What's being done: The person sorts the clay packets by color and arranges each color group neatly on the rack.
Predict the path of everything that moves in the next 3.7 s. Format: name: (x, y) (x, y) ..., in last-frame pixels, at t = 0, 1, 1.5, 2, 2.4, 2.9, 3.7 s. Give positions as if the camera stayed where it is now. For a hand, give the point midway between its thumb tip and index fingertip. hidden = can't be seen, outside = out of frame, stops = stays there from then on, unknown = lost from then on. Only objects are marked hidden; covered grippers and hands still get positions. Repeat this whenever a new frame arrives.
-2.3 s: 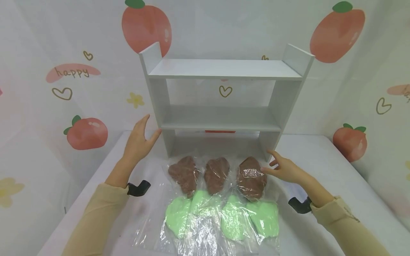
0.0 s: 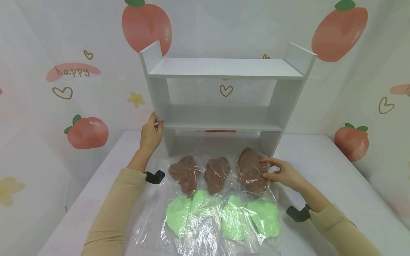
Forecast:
brown clay packet: (252, 171) (252, 167) (251, 167) (250, 160) (248, 143) (239, 113) (220, 82)
right hand: (262, 170) (262, 165) (261, 165) (263, 159) (262, 144) (255, 113) (237, 79)

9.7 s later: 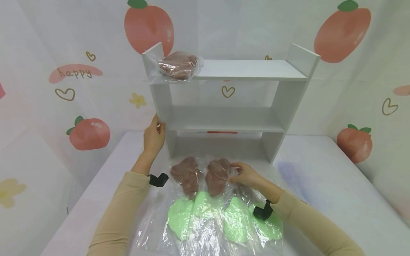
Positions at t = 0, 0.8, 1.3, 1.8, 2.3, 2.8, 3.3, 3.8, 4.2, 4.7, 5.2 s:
brown clay packet: (218, 176) (217, 176) (220, 170) (221, 166) (221, 163) (222, 159) (222, 151) (226, 137) (229, 121) (233, 100) (235, 79)
right hand: (228, 174) (229, 170) (232, 163) (235, 159) (236, 155) (238, 151) (241, 143) (247, 128) (252, 110) (256, 91) (258, 70)

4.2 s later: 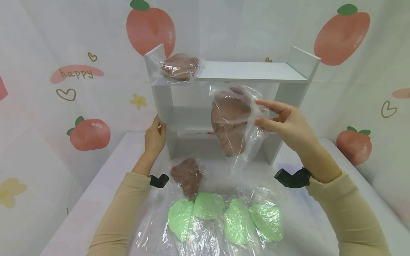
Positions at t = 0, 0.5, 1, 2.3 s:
brown clay packet: (231, 122) (235, 102) (237, 81) (227, 66)
right hand: (253, 112) (257, 92) (259, 72) (243, 57)

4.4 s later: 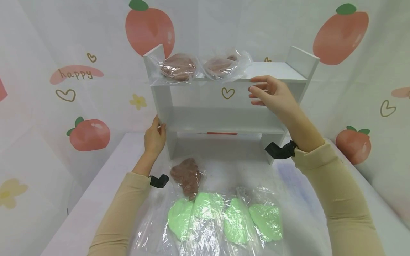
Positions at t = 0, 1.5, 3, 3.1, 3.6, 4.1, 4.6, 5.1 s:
brown clay packet: (187, 176) (187, 176) (188, 177) (188, 177) (187, 176) (189, 175) (194, 172) (200, 169)
right hand: (249, 84) (208, 162) (191, 174) (191, 174) (193, 174) (196, 170) (202, 166) (210, 163)

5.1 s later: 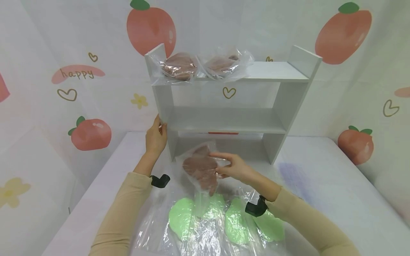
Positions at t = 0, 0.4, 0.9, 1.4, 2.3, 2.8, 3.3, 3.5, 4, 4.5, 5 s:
brown clay packet: (201, 169) (207, 166) (212, 162) (217, 158) (241, 139) (256, 126) (274, 96) (281, 78) (281, 63) (276, 58) (271, 63)
right hand: (211, 163) (217, 160) (223, 157) (230, 154) (259, 137) (277, 124) (304, 96) (309, 79) (304, 61) (293, 52) (284, 55)

